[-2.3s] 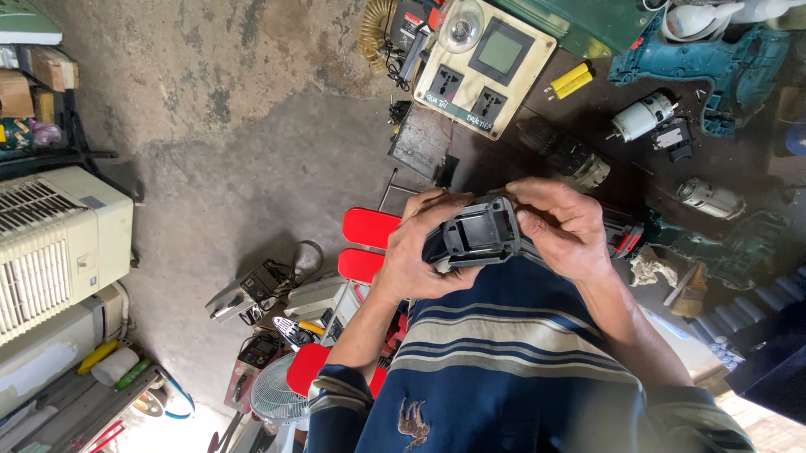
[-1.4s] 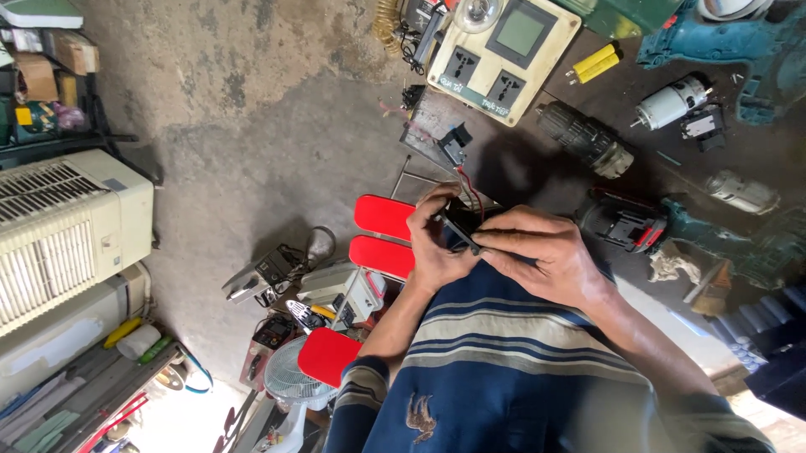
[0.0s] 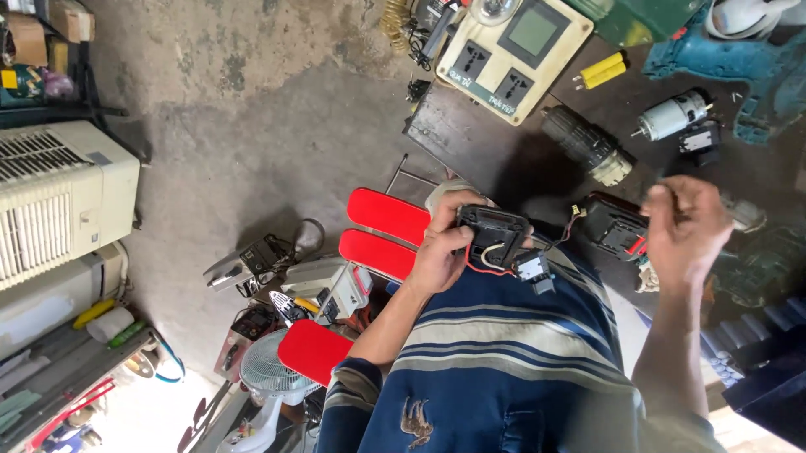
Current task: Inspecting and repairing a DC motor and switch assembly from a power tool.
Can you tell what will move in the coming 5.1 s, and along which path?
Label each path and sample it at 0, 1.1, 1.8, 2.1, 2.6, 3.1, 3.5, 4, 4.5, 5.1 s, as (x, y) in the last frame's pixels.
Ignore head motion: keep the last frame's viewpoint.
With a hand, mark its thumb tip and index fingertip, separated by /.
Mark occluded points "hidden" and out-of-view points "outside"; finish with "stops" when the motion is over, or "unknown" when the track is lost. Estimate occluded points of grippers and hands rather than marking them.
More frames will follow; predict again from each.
black battery connector with wired trigger switch: (495, 237) (474, 253) (477, 250) (473, 248) (470, 245) (465, 246) (455, 243) (453, 253) (446, 243) (449, 243)
thin teal plastic strip: hidden (457, 230) (460, 217) (458, 219) (459, 222) (454, 225) (432, 243) (433, 257) (432, 238) (494, 213)
left hand: (469, 231)/(480, 202) (454, 235)/(463, 220) (444, 217)/(450, 209) (446, 224)/(455, 205) (460, 228)/(464, 209) (460, 233)/(462, 213) (455, 247)/(452, 231) (448, 261)/(444, 248) (445, 249)/(443, 232) (429, 229)/(446, 207)
right hand: (662, 187)/(661, 184) (481, 228)/(480, 229) (472, 219)/(483, 215) (479, 217)/(493, 217) (483, 218)/(490, 225) (479, 220)/(482, 232) (478, 242)/(481, 237) (467, 256)/(469, 248) (462, 241)/(463, 237) (504, 216)/(500, 203)

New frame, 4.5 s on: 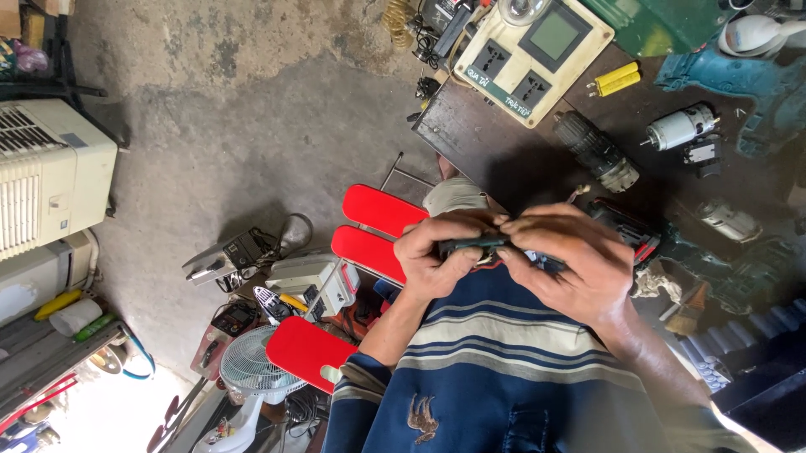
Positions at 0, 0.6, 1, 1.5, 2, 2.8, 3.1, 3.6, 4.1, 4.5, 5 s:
black battery connector with wired trigger switch: (485, 247) (486, 247) (485, 247) (486, 244) (492, 239) (483, 241) (480, 240) (482, 252) (479, 245) (477, 241) (471, 236)
thin teal plastic strip: (479, 242) (535, 218) (531, 217) (526, 217) (491, 217) (487, 218) (482, 217) (477, 255) (473, 271) (470, 257) (476, 230)
left hand: (482, 253)/(479, 235) (467, 231)/(482, 210) (468, 229)/(483, 206) (470, 227)/(483, 203) (478, 225)/(484, 203) (467, 218)/(467, 207) (463, 217)/(464, 207) (479, 260)/(471, 250) (470, 277)/(478, 259) (477, 262)/(475, 244) (478, 235)/(475, 222)
right hand: (502, 245)/(508, 241) (542, 222)/(539, 209) (547, 220)/(540, 206) (540, 220)/(541, 209) (511, 212)/(513, 208) (508, 228)/(506, 220) (496, 223)/(498, 215) (499, 256)/(496, 237) (500, 270)/(503, 267) (493, 252)/(495, 250) (492, 233)/(497, 225)

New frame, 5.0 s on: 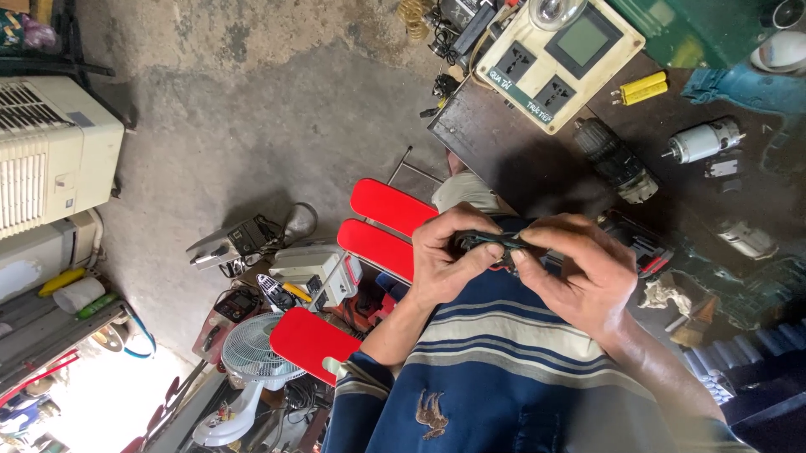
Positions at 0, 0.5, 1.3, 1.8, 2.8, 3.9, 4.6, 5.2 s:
black battery connector with wired trigger switch: (494, 247) (491, 239) (495, 239) (497, 242) (501, 239) (512, 231) (516, 226) (506, 225)
thin teal plastic strip: (499, 240) (495, 230) (499, 235) (492, 251) (495, 241) (521, 206) (530, 208) (522, 203)
left hand: (500, 245)/(498, 232) (503, 240)/(500, 226) (501, 241)/(499, 229) (498, 256)/(496, 241) (503, 249)/(499, 236) (512, 224)/(515, 199) (530, 213)/(532, 198) (510, 196)/(509, 192)
right hand: (516, 245)/(522, 237) (517, 237)/(522, 242) (515, 238)/(523, 243) (509, 250)/(519, 237) (520, 243)/(516, 237) (533, 214)/(541, 206) (539, 219)/(547, 207) (540, 231)/(547, 194)

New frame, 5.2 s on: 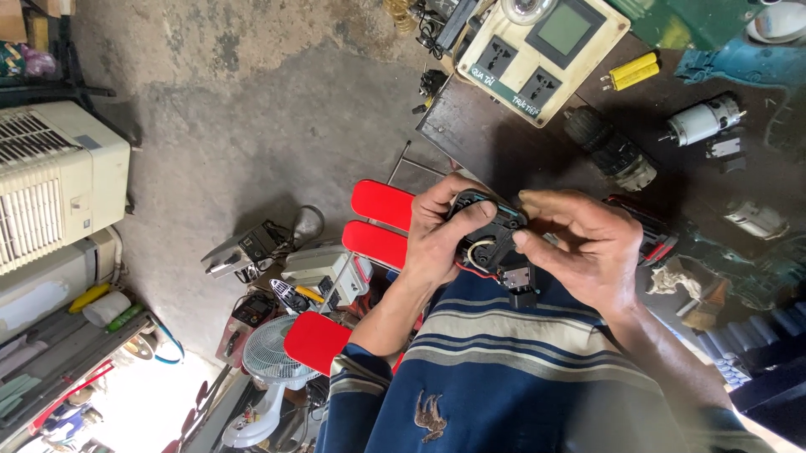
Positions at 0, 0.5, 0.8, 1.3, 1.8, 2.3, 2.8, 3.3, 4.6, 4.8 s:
black battery connector with wired trigger switch: (489, 234) (484, 233) (482, 235) (484, 235) (480, 234) (470, 242) (469, 240) (470, 251) (486, 230) (485, 229)
thin teal plastic strip: (504, 210) (500, 209) (499, 210) (500, 210) (495, 216) (470, 241) (469, 239) (470, 252) (497, 211) (498, 210)
left hand: (491, 204)/(490, 199) (487, 210)/(486, 182) (482, 208)/(489, 193) (483, 208)/(488, 193) (485, 221)/(484, 206) (475, 249)/(473, 230) (475, 247)/(472, 230) (469, 260)/(468, 245) (495, 224)/(482, 184) (496, 218)/(485, 189)
right hand: (525, 237)/(529, 199) (514, 215)/(517, 207) (516, 217)/(516, 214) (518, 217)/(518, 208) (511, 228)/(516, 221) (505, 252)/(499, 246) (489, 237)/(489, 240) (493, 258)/(497, 240) (515, 220)/(518, 211) (516, 218)/(518, 208)

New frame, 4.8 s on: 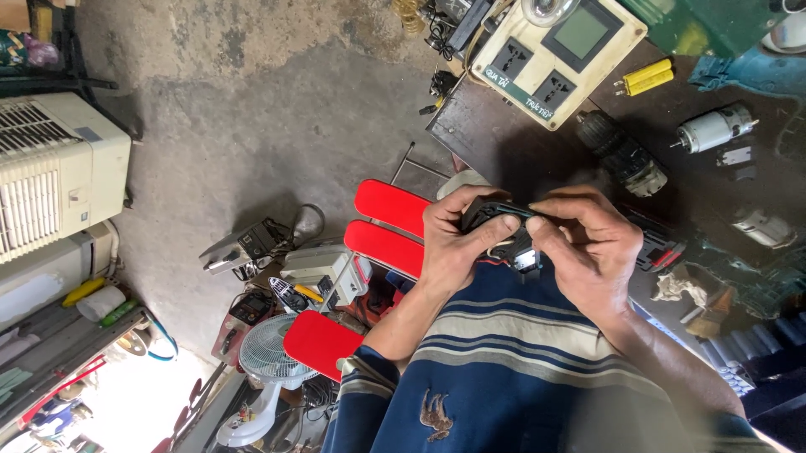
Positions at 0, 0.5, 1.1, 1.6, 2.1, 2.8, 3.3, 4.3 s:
black battery connector with wired trigger switch: (501, 229) (504, 226) (499, 219) (496, 220) (496, 219) (503, 221) (474, 220) (495, 226)
thin teal plastic strip: (515, 210) (516, 204) (510, 193) (507, 193) (507, 192) (518, 195) hidden hidden
white plastic scoop: (791, 33) (791, 33) (791, 33) (791, 33) (791, 33) (791, 33) (791, 33) (673, 136)
left hand: (513, 218)/(501, 189) (512, 210)/(500, 195) (499, 193)/(486, 187) (504, 195)/(488, 189) (504, 195)/(491, 199) (512, 196)/(495, 192) (472, 206)/(459, 196) (502, 220)/(483, 213)
right hand: (533, 218)/(536, 209) (535, 213)/(540, 204) (541, 212)/(534, 191) (530, 205)/(532, 191) (533, 197)/(529, 196) (537, 208)/(539, 195) (587, 188)/(586, 170) (718, 144)/(718, 138)

